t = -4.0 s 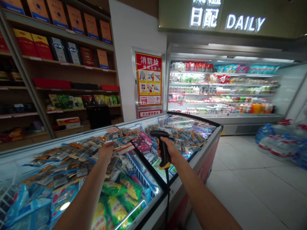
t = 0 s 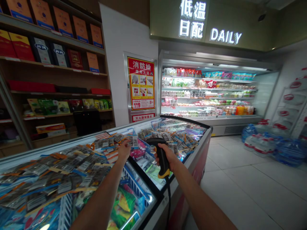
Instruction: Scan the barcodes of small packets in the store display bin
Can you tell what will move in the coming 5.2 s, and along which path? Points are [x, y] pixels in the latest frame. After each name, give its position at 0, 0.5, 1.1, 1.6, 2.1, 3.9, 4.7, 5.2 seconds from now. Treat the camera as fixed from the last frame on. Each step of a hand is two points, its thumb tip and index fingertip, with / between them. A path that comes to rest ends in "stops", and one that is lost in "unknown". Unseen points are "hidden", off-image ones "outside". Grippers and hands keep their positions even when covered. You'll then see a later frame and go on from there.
black and yellow barcode scanner: [162, 157] [163, 155] [185, 148] [188, 148] [168, 152] [168, 151] [190, 149] [173, 150]
small snack packet with barcode label: [132, 141] [142, 138] [153, 134] [166, 134] hidden hidden hidden hidden
small blue-edged snack packet: hidden hidden hidden hidden hidden [138, 138] [163, 132] hidden
right hand: [159, 144]/[156, 151] [160, 143]/[157, 150] [183, 138]/[182, 142] [186, 138]/[185, 142] [166, 142]/[164, 147] [166, 139]/[163, 144] [189, 139]/[186, 142] [171, 140]/[169, 145]

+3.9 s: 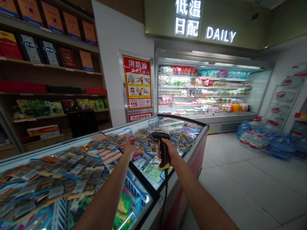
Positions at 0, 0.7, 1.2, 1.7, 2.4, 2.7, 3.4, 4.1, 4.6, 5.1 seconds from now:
black and yellow barcode scanner: [164, 150] [186, 147] [169, 150] [159, 152] [160, 153] [160, 153] [161, 152] [165, 148] [172, 147] [183, 145]
small blue-edged snack packet: [134, 139] [159, 132] hidden hidden hidden hidden hidden hidden hidden hidden
small orange-edged snack packet: hidden hidden hidden hidden [130, 148] [133, 148] [135, 144] [145, 147] [150, 149] [169, 148]
left hand: [137, 145]/[136, 140] [157, 137]/[157, 131] [126, 146]/[124, 139] unknown
right hand: [162, 139]/[159, 144] [185, 138]/[182, 141] [168, 139]/[166, 144] [157, 141]/[155, 146] [158, 141]/[155, 146] [159, 141]/[156, 147] [161, 139]/[156, 144] [163, 137]/[160, 142] [171, 137]/[168, 141] [182, 136]/[179, 140]

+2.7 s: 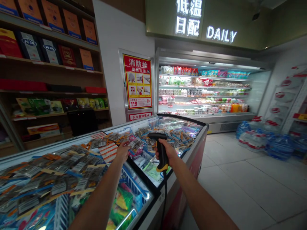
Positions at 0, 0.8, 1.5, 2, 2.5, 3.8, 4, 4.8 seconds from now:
black and yellow barcode scanner: [161, 151] [162, 150] [166, 147] [173, 146] [184, 144] [157, 147] [158, 146] [156, 149]
small orange-edged snack packet: [134, 146] [136, 143] [145, 146] [151, 147] [170, 146] hidden hidden hidden
right hand: [159, 139]/[157, 145] [161, 138]/[156, 143] [164, 136]/[161, 141] [171, 135]/[168, 140] [182, 135]/[179, 138] [155, 136]/[151, 140] [156, 137]/[152, 141] [154, 139]/[151, 143]

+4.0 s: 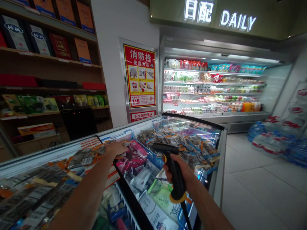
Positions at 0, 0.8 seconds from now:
right hand: [170, 154]/[164, 160] [167, 159]/[162, 166]

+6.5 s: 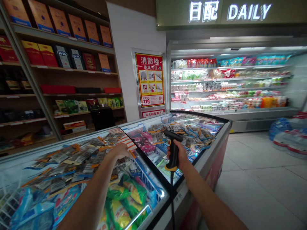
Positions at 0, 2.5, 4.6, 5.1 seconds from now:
black and yellow barcode scanner: [173, 150] [174, 150] [178, 149] [179, 149]
left hand: [127, 155]/[128, 154] [147, 138]/[145, 132] unknown
right hand: [174, 140]/[170, 143] [174, 140]/[170, 144] [179, 139]/[174, 142] [181, 139]/[177, 141]

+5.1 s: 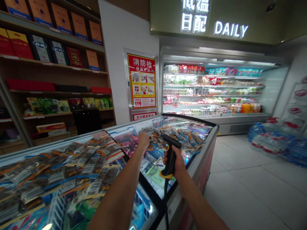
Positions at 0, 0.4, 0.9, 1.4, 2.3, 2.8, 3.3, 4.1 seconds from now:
black and yellow barcode scanner: [170, 157] [169, 157] [165, 161] [164, 163] [166, 160] [172, 154] [171, 155] [169, 156]
small orange-edged snack packet: hidden hidden [119, 149] [128, 139] hidden hidden hidden hidden
left hand: [147, 137]/[148, 134] [125, 145]/[126, 140] [120, 150]/[117, 148] [125, 144]/[125, 137] unknown
right hand: [172, 145]/[167, 148] [170, 147]/[166, 149] [164, 150]/[158, 154] [164, 149]/[158, 154] [166, 147]/[160, 151] [174, 144]/[170, 147] [172, 144]/[170, 149] [169, 146]/[165, 149]

